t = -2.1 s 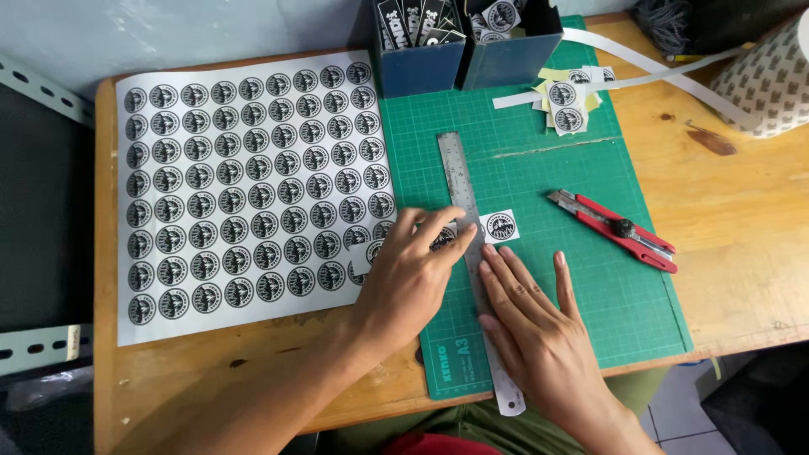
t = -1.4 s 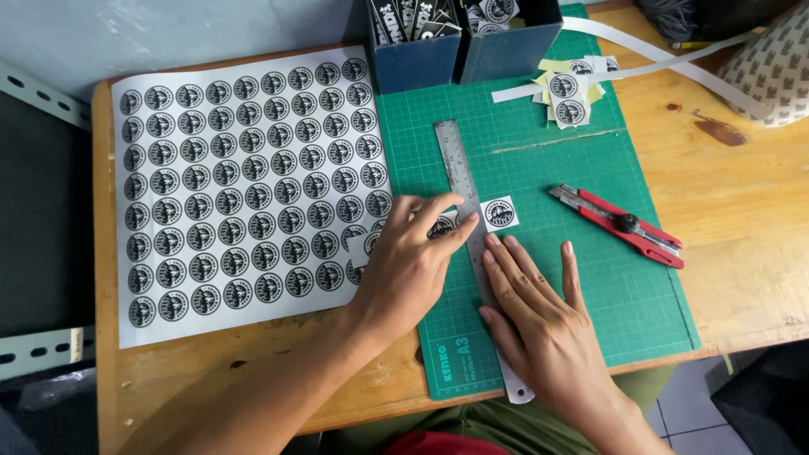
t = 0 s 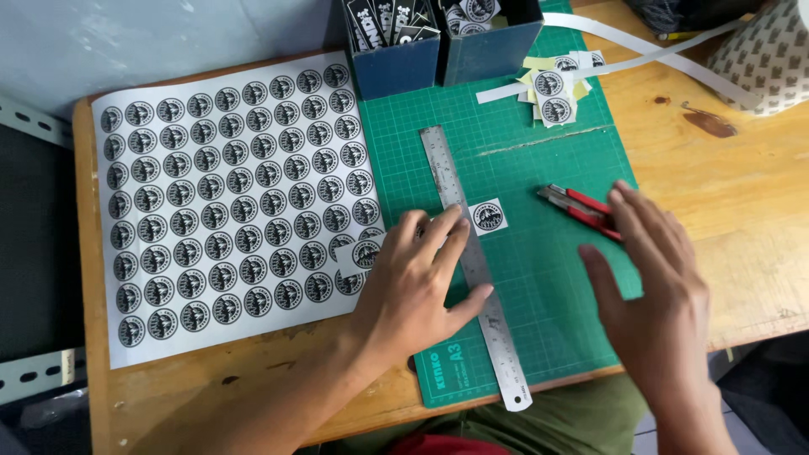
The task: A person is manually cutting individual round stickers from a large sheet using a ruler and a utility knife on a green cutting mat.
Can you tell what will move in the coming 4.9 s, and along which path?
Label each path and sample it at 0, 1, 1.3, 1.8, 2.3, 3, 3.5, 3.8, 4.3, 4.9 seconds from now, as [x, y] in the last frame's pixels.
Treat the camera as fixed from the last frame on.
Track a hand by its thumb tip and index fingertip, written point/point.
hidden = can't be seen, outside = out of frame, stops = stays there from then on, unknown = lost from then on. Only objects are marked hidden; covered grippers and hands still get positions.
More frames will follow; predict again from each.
red utility knife: [592, 214] [600, 218] [600, 218] [601, 218] [603, 217] [522, 245] [491, 232] [484, 239] [597, 224] [629, 261]
strip of round stickers: [420, 238] [420, 241] [421, 240] [422, 239] [423, 237] [419, 241] [417, 240] [420, 238] [409, 243] [404, 243]
left hand: [492, 287]/[463, 223] [494, 287]/[463, 216] [495, 287]/[463, 217] [494, 290]/[465, 220] [496, 291]/[468, 221] [496, 289]/[466, 229] [493, 290]/[466, 229] [492, 288]/[467, 225] [498, 293]/[458, 248] [492, 294]/[455, 252]
right hand: [586, 247]/[610, 199] [589, 224]/[604, 197] [592, 225]/[605, 197] [591, 223]/[604, 198] [591, 224]/[603, 198] [516, 249]/[508, 212] [514, 245]/[498, 215] [518, 272]/[498, 217] [596, 237]/[598, 197] [496, 238]/[479, 169]

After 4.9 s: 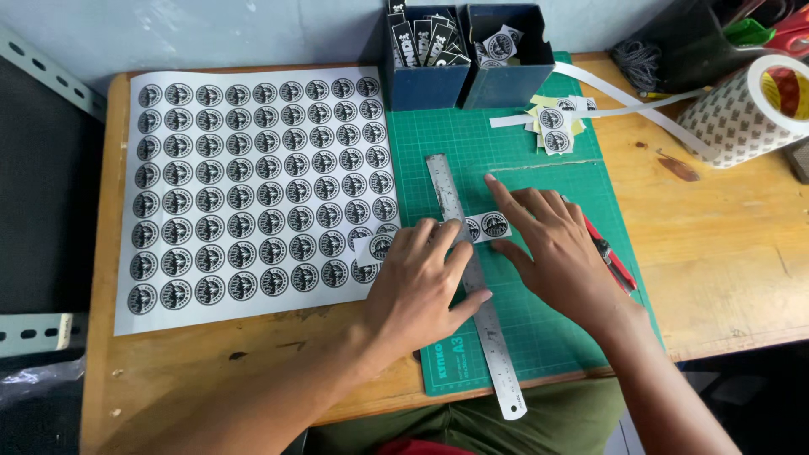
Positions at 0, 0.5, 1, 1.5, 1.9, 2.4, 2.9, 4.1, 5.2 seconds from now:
steel ruler: [475, 284] [477, 286] [476, 286] [476, 286] [476, 286] [476, 286] [476, 286] [475, 272] [468, 263]
strip of round stickers: [415, 240] [417, 240] [416, 239] [423, 242] [428, 234] [432, 235] [436, 234] [438, 224] [441, 222]
square-cut logo sticker: [496, 225] [493, 215] [498, 201] [474, 213] [500, 178] hidden hidden hidden hidden
left hand: [491, 294]/[461, 252] [485, 294]/[466, 251] [488, 270]/[471, 232] [460, 225]/[451, 238] [453, 244]/[460, 238] [441, 247]/[459, 233] [453, 239]/[453, 220] [452, 263]/[461, 223] [464, 251]/[463, 211]
right hand: [496, 245]/[488, 181] [523, 213]/[496, 172] [503, 208]/[525, 138] [483, 223]/[487, 197] [516, 187]/[520, 177] [554, 39]/[556, 37] [486, 302]/[482, 269] [466, 291]/[460, 244] [469, 292]/[466, 249]

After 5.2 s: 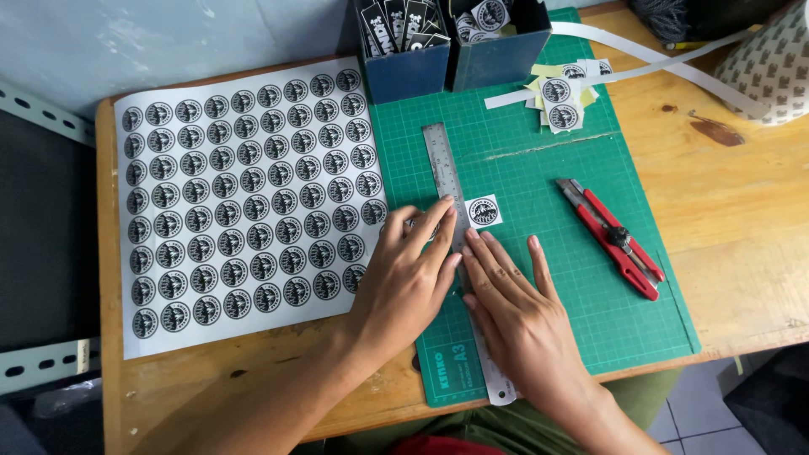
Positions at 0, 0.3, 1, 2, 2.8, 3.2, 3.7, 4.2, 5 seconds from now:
red utility knife: [612, 238] [612, 238] [612, 238] [512, 220] [513, 223] [513, 224] [513, 224] [521, 217] [514, 222]
left hand: [460, 252]/[456, 209] [459, 254]/[455, 209] [463, 263]/[458, 214] [477, 284]/[458, 220] [476, 282]/[459, 219] [476, 280]/[458, 219] [475, 276]/[458, 217] stops
right hand: [468, 297]/[461, 251] [469, 298]/[459, 251] [473, 302]/[467, 250] [507, 242]/[512, 195] [508, 245]/[514, 193] [510, 245]/[514, 194] [510, 245]/[514, 194] [507, 232]/[519, 183] [502, 237]/[509, 191]

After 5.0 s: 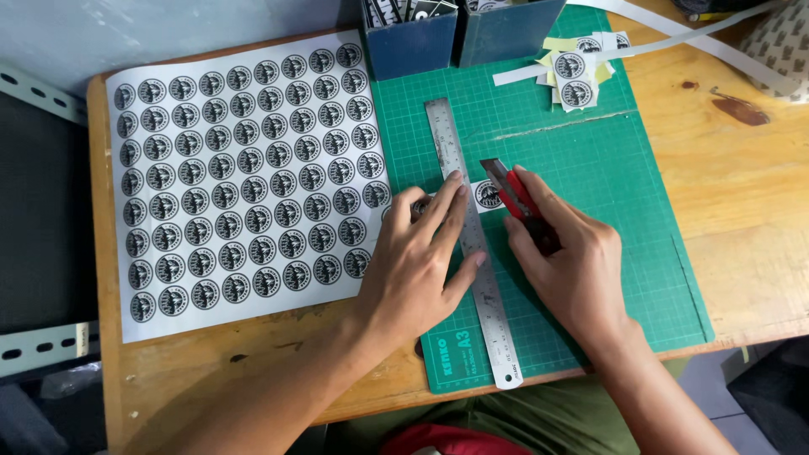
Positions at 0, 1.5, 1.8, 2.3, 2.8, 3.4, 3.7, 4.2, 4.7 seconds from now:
red utility knife: [521, 206] [479, 206] [493, 250] [575, 184] [620, 219] stops
steel ruler: [473, 241] [474, 241] [474, 241] [472, 253] stops
square-cut logo sticker: [488, 195] [488, 195] [488, 195] [488, 195] [489, 194] [491, 194] [487, 193] [492, 183] [489, 167]
left hand: [481, 256]/[465, 196] [477, 254]/[462, 209] [476, 254]/[463, 208] [479, 264]/[455, 220] [480, 266]/[458, 223] [480, 265]/[459, 225] [482, 265]/[460, 223] [482, 265]/[461, 223] [468, 232]/[452, 188]
right hand: [507, 221]/[516, 174] [508, 228]/[492, 189] [518, 269]/[502, 226] [573, 195]/[579, 152] [498, 212]/[476, 156] [486, 209]/[471, 145] [487, 209]/[471, 154] [500, 181]/[490, 118] [494, 158]/[503, 88]

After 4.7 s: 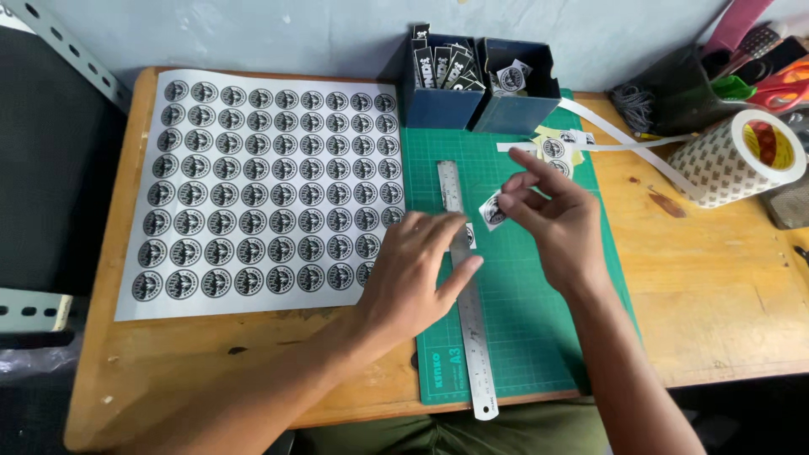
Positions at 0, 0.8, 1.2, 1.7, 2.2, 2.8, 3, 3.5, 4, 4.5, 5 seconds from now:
strip of round stickers: [442, 236] [444, 240] [456, 240] [450, 237] [453, 237] [452, 232] [458, 230] stops
square-cut logo sticker: [494, 211] [507, 209] [566, 97] hidden hidden hidden hidden hidden hidden hidden hidden
left hand: [477, 258]/[465, 222] [460, 230]/[453, 241] [465, 261]/[469, 235] [435, 248]/[446, 231] [454, 258]/[461, 230] [455, 257]/[459, 226] [456, 258]/[461, 230] [466, 266]/[467, 232] [486, 294]/[473, 231] [482, 286]/[479, 230] [481, 286]/[480, 226]
right hand: [499, 204]/[514, 153] [495, 212]/[497, 196] [552, 103]/[552, 100] [542, 216]/[541, 203] [470, 328]/[472, 274] [476, 319]/[478, 259] [475, 315]/[477, 255] [473, 306]/[472, 250] [492, 293]/[494, 244] [483, 292]/[493, 243] [484, 292]/[495, 242]

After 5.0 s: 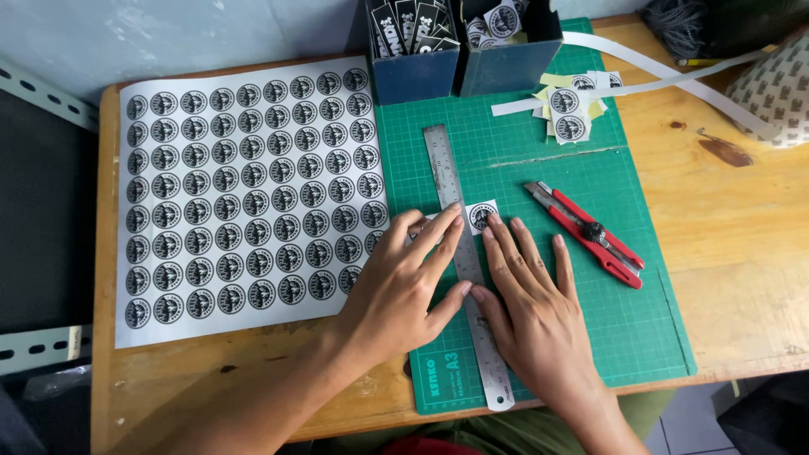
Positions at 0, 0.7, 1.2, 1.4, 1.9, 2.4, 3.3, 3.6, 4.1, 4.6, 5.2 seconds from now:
red utility knife: [587, 233] [587, 233] [587, 233] [587, 233] [587, 233] [587, 233] [583, 229] [556, 222] [497, 241] [502, 283] [572, 213]
strip of round stickers: [445, 222] [445, 223] [447, 224] [446, 224] [446, 225] [447, 226] [447, 225] [446, 225] [434, 223] stops
left hand: [471, 284]/[463, 217] [471, 284]/[461, 218] [470, 286]/[461, 219] [470, 287]/[464, 219] [475, 291]/[462, 219] [475, 289]/[462, 216] [481, 294]/[464, 221] [481, 294]/[463, 230] stops
right hand: [475, 291]/[483, 232] [484, 288]/[483, 232] [483, 288]/[483, 231] [482, 287]/[483, 232] [483, 289]/[483, 232] [483, 288]/[483, 231] [573, 249]/[600, 207] [554, 245]/[569, 212] [510, 266]/[492, 220] [517, 314]/[497, 262] [556, 216]/[565, 187]

